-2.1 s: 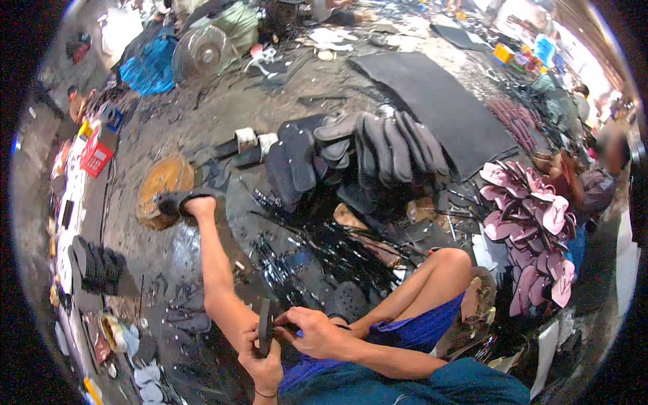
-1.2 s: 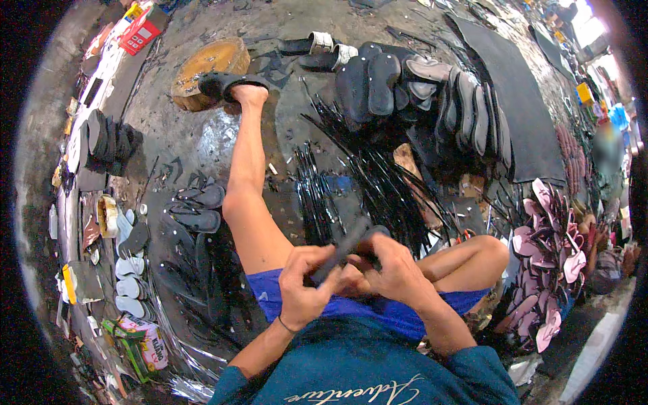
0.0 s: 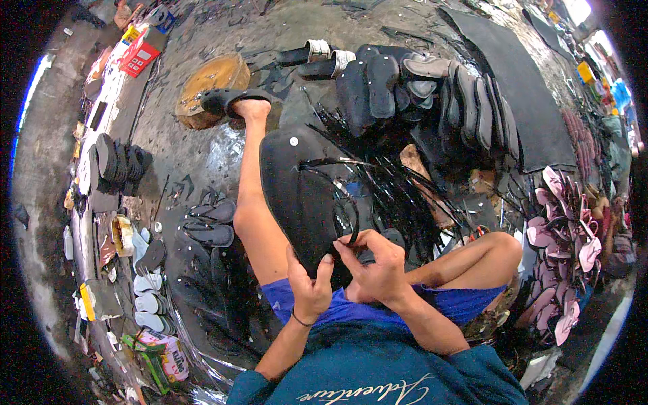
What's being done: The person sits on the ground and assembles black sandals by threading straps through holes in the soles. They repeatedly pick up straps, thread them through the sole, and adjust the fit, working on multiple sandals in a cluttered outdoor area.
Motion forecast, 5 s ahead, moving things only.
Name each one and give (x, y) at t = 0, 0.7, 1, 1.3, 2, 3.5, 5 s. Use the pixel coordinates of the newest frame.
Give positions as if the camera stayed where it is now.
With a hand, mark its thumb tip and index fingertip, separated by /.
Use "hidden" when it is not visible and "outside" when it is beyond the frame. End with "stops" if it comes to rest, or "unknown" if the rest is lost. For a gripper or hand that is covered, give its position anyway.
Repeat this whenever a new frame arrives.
black sandal sole: (302, 202) (310, 215) (311, 211) (320, 247) (306, 285) (317, 286) (344, 256)
glossy black strap: (336, 167) (343, 165) (341, 165) (363, 226) (328, 274) (339, 280) (361, 234)
left hand: (326, 256)/(309, 235) (320, 259)/(313, 234) (316, 260)/(309, 229) (300, 296)/(295, 264) (306, 286)/(300, 275) (320, 290)/(311, 264) (322, 279)/(328, 261)
right hand: (338, 247)/(349, 243) (340, 238)/(336, 233) (333, 250)/(325, 239) (372, 217)/(366, 210) (325, 276)/(326, 269) (329, 280)/(332, 271) (388, 211)/(386, 199)

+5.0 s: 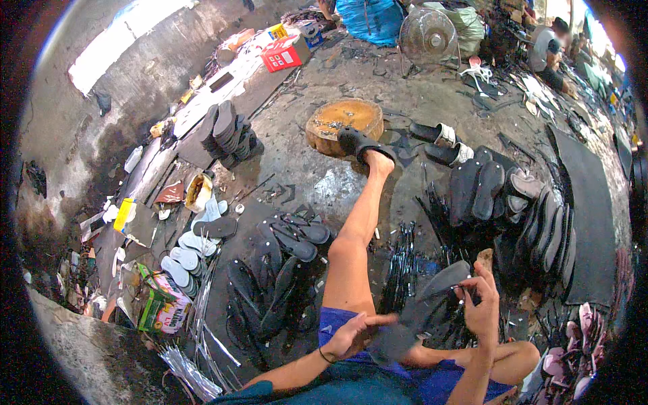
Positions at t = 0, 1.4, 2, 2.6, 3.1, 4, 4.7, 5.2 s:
black sandal sole: (420, 312) (278, 258) stops
black sandal sole: (487, 190) (496, 189) (352, 318) (368, 321) (368, 321) (368, 321) (368, 321) (347, 317)
glossy black strap: (437, 302) hidden (276, 255) stops
glossy black strap: hidden hidden (449, 268) (450, 272) (430, 297) (420, 276) (416, 280) (394, 301)
left hand: (383, 324)/(394, 314) (287, 264)/(265, 245) (333, 310)/(307, 280) (419, 257)/(414, 246) (428, 257)/(426, 243) (411, 257)/(411, 239) (417, 265)/(417, 255) (346, 301)/(332, 283)
right hand: (459, 294)/(463, 284) (472, 209)/(494, 201) (447, 276)/(450, 275) (457, 267)/(453, 264) (431, 290)/(428, 283) (426, 289)/(425, 281) (417, 287)/(416, 278) (389, 302)/(389, 297)

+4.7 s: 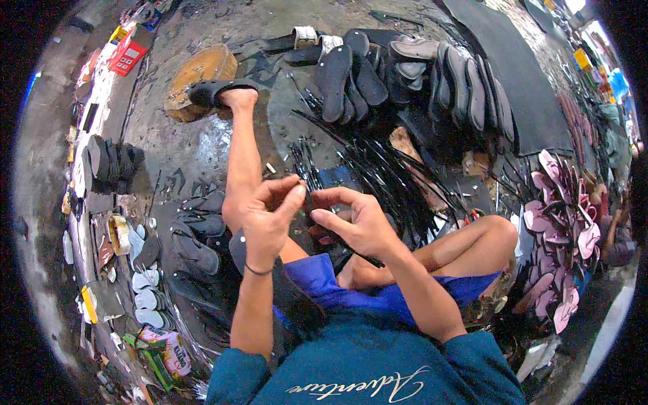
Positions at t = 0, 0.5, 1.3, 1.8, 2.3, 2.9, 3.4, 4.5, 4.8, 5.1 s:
black sandal sole: (279, 286) (270, 279) (280, 264) (306, 259) (311, 255) (274, 214) (269, 186) (286, 196) (287, 200) (293, 208)
glossy black strap: (309, 206) (298, 241) (312, 255) (338, 249) (342, 254) (310, 184) (313, 151) (322, 166) (319, 167) (322, 151)
left hand: (299, 190)/(295, 177) (263, 260)/(242, 249) (296, 267)/(282, 252) (315, 271)/(307, 247) (321, 267)/(314, 241) (306, 245)/(288, 224) (302, 243)/(279, 210) (306, 241)/(296, 224) (301, 241)/(299, 219) (298, 248)/(297, 225)
right hand: (314, 214)/(311, 203) (292, 245)/(291, 239) (306, 260)/(308, 249) (329, 257)/(334, 251) (337, 259)/(335, 251) (337, 201)/(337, 194) (316, 226)/(327, 215) (319, 238)/(319, 228) (326, 225)/(319, 209) (326, 228)/(324, 219)

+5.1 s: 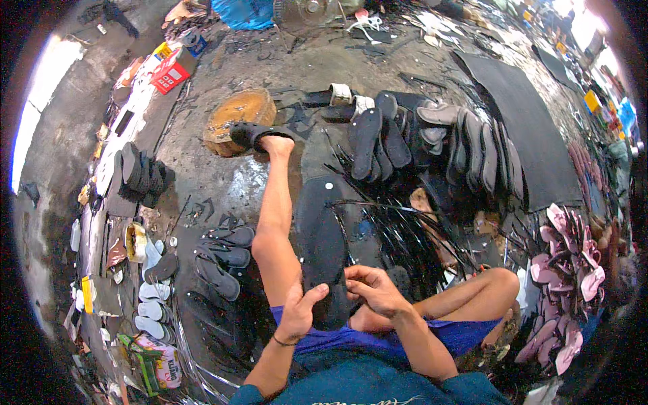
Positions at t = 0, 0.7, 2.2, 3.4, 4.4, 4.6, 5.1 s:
black sandal sole: (324, 253) (312, 305) (368, 289) hidden (224, 277) stops
glossy black strap: (352, 207) (333, 298) (375, 276) hidden (222, 274) stops
glossy black strap: hidden hidden hidden hidden (374, 245) (346, 239) (361, 275)
left hand: (323, 288)/(323, 269) (302, 295)/(300, 287) (337, 321)/(346, 315) (273, 284)/(245, 259) (328, 224)/(324, 221) (326, 221)/(323, 208) (334, 233)/(334, 222)
right hand: (349, 273)/(348, 266) (336, 295)/(336, 287) (393, 253)/(388, 242) (360, 240)/(365, 232) (373, 233)/(372, 230) (356, 246)/(354, 240) (354, 262)/(348, 259)

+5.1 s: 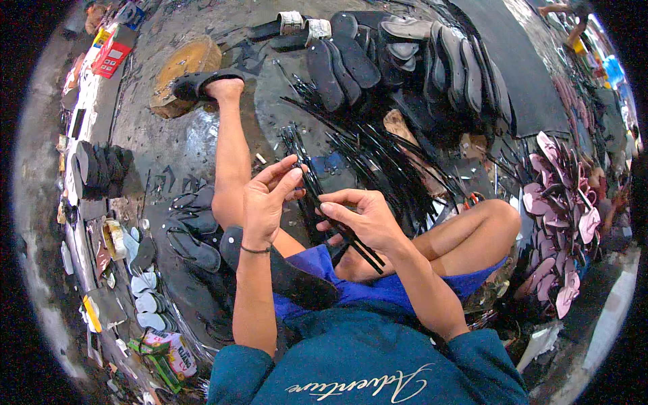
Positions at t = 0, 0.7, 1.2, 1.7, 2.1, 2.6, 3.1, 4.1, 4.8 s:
black sandal sole: (281, 273) (281, 273) (281, 273) (275, 270) (291, 262) (300, 257) (312, 257) (347, 256) (322, 235)
glossy black strap: (336, 218) (299, 197) (311, 230) (300, 225) (324, 252) (327, 257) (337, 252) (368, 250) (339, 214)
left hand: (296, 172)/(295, 159) (242, 181)/(239, 167) (282, 202)/(275, 183) (256, 254)/(223, 248) (299, 267)/(278, 250) (304, 269)/(293, 257) (315, 268)/(309, 252) (348, 263)/(340, 249) (335, 279)/(313, 261)
right hand: (324, 204)/(318, 200) (353, 195)/(351, 187) (308, 223)/(304, 210) (293, 233)/(290, 223) (306, 258)/(310, 247) (313, 263)/(316, 252) (337, 265)/(336, 252) (359, 258)/(364, 247) (343, 223)/(338, 216)

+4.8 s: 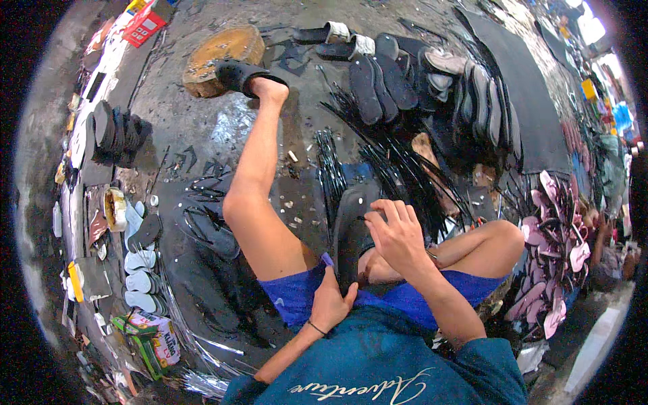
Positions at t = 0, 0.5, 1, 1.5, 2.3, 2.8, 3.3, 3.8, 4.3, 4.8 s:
black sandal sole: (350, 235) (323, 189) (342, 201) (343, 208) (342, 244) (292, 263) (330, 272) (337, 272) (327, 225) (366, 209)
glossy black strap: (373, 217) (366, 156) (382, 179) (373, 183) (404, 208) (342, 245) (355, 267) (359, 267) (347, 223) (365, 193)
left hand: (355, 278)/(335, 259) (339, 240)/(331, 219) (359, 256)/(349, 236) (352, 255)/(349, 236) (326, 286)/(318, 251) (259, 250)/(257, 241) (332, 278)/(330, 254) (337, 277)/(335, 248) (309, 253)/(305, 235) (369, 239)/(362, 219)
right hand: (375, 225)/(372, 218) (363, 234)/(366, 228) (372, 248)/(384, 241) (364, 252)/(371, 247) (399, 213)/(400, 200) (352, 239)/(350, 228) (345, 267)/(349, 258) (347, 266)/(350, 257) (377, 243)/(387, 214) (389, 203)/(389, 179)

